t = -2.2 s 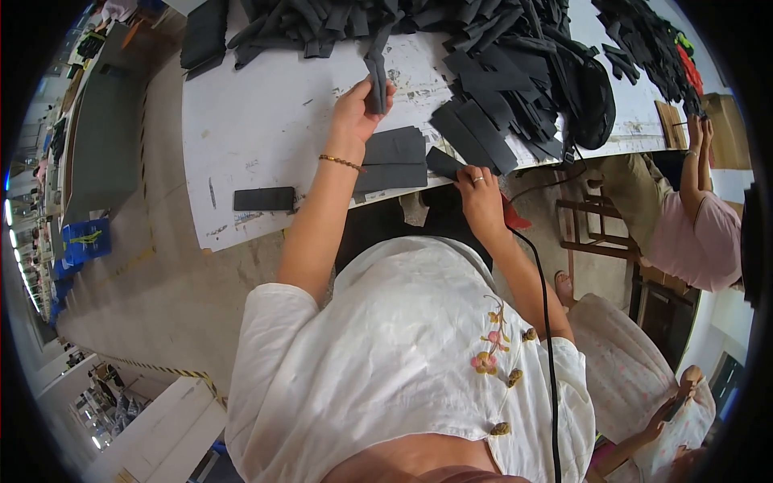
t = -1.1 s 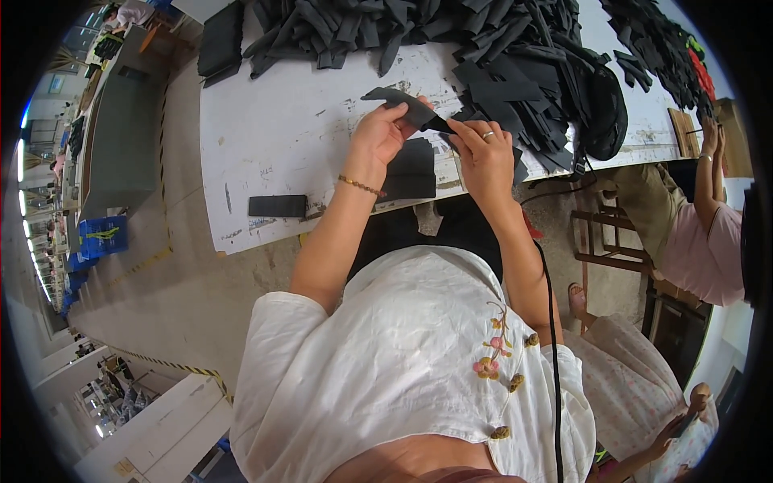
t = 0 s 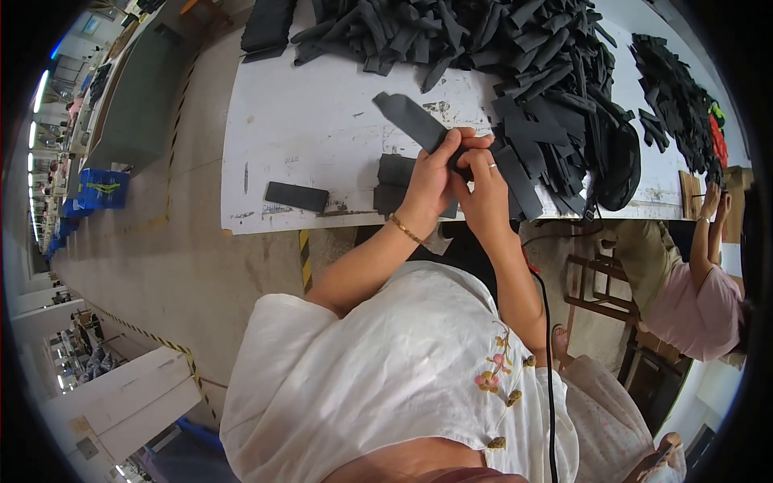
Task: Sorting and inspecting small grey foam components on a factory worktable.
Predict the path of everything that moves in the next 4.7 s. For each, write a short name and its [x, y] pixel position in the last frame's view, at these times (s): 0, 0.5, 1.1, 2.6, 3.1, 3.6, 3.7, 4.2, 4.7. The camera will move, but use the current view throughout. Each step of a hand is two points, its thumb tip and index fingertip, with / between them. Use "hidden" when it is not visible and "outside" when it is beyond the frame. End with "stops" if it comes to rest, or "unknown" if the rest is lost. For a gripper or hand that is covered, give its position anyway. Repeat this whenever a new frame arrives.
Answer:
grey fabric sleeve: [418, 124] [424, 128] [423, 128] [427, 153] [422, 159] [422, 141] stops
left hand: [452, 129]/[472, 134] [435, 110]/[450, 109] [438, 118]/[454, 115] [386, 125]/[395, 121] [378, 121]/[390, 121] [402, 137]/[407, 144] [400, 136]/[403, 141] [420, 151]/[425, 164] [430, 162]/[435, 169]
right hand: [450, 178]/[463, 162] [466, 173]/[474, 170] [463, 171]/[470, 166] [466, 170]/[473, 167] [464, 176]/[469, 171] [451, 184]/[451, 173] [452, 184]/[472, 147] [454, 167]/[454, 166] [456, 165]/[457, 163]

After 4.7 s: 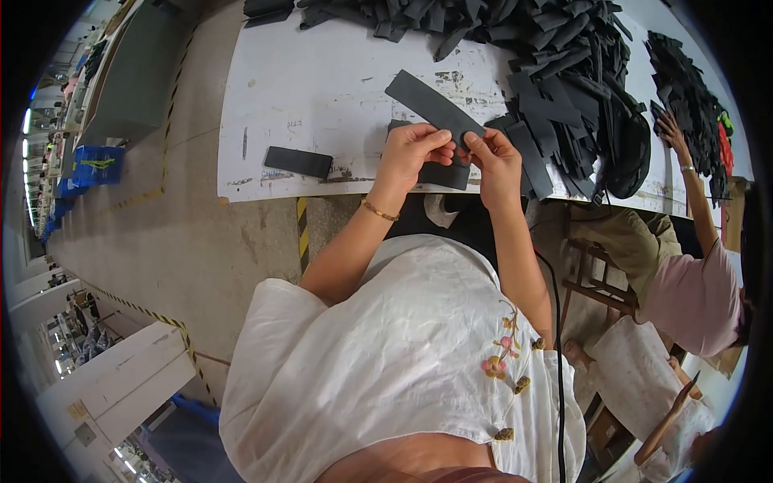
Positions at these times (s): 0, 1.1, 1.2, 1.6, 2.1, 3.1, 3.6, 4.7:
grey fabric sleeve: [436, 109] [502, 146] [502, 146] [502, 146] [498, 135] [488, 110] [459, 107] [519, 154]
grey fabric sleeve: [451, 42] [451, 42] [462, 34] [456, 58] [383, 79] [541, 99] [541, 99] [523, 78]
dark grey foam insert strip: hidden hidden hidden hidden hidden hidden [515, 142] [553, 157]
left hand: [444, 130]/[448, 138] [438, 33]/[435, 34] [462, 31]/[459, 32] [445, 52]/[442, 54] [380, 81]/[382, 78] [491, 123]/[496, 108] [453, 81]/[462, 83] [529, 83]/[530, 79]
right hand: [471, 135]/[471, 133] [499, 174]/[512, 155] [499, 173]/[509, 162] [498, 169]/[503, 167] [488, 158]/[490, 157] [501, 134]/[508, 138] [512, 161]/[526, 162] [544, 171]/[550, 179]

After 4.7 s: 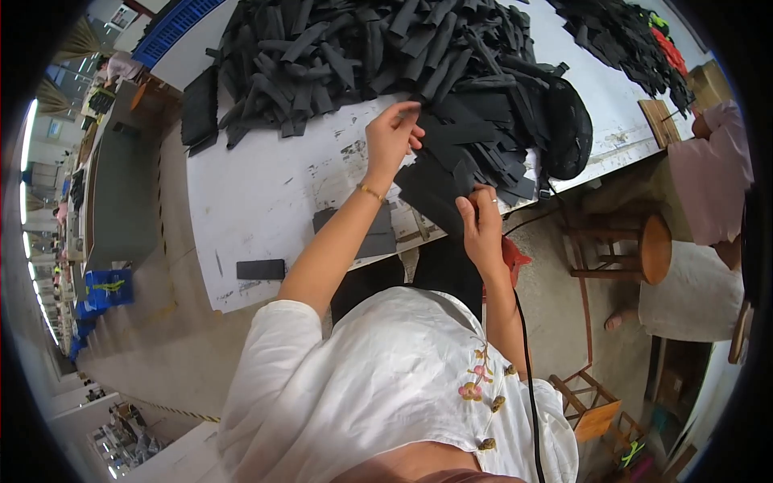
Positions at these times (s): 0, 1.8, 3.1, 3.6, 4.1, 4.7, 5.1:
grey fabric sleeve: [411, 115] [345, 175] [296, 187] [310, 191] [314, 186] stops
dark grey foam insert strip: [464, 180] [380, 186] [370, 207] [378, 205] hidden hidden hidden
left hand: [416, 117]/[418, 111] [345, 172]/[357, 164] [331, 175]/[346, 168] [316, 173]/[334, 162] [326, 171]/[344, 159] [336, 173]/[351, 163] [328, 172]/[350, 160]
right hand: [459, 199]/[472, 202] [398, 197]/[391, 181] [380, 220]/[380, 205] [381, 218]/[382, 210] [372, 203]/[372, 199] [374, 201]/[373, 196] [366, 207]/[373, 201]

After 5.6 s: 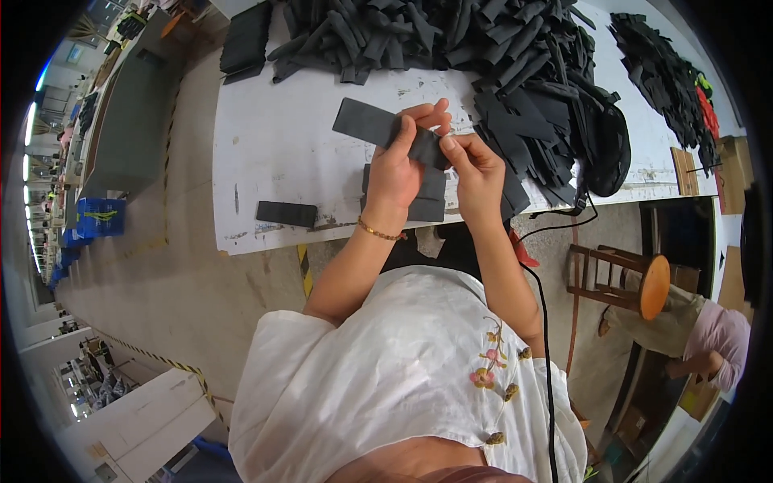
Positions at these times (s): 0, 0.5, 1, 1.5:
grey fabric sleeve: [389, 130] [395, 134] [418, 149] [404, 142]
left hand: [404, 115]/[429, 107] [398, 116]/[421, 108] [370, 129]/[382, 126] [352, 112]/[363, 107]
right hand: [447, 141]/[441, 143] [426, 163]/[438, 151] [450, 169]/[462, 163] [444, 130]/[443, 142]

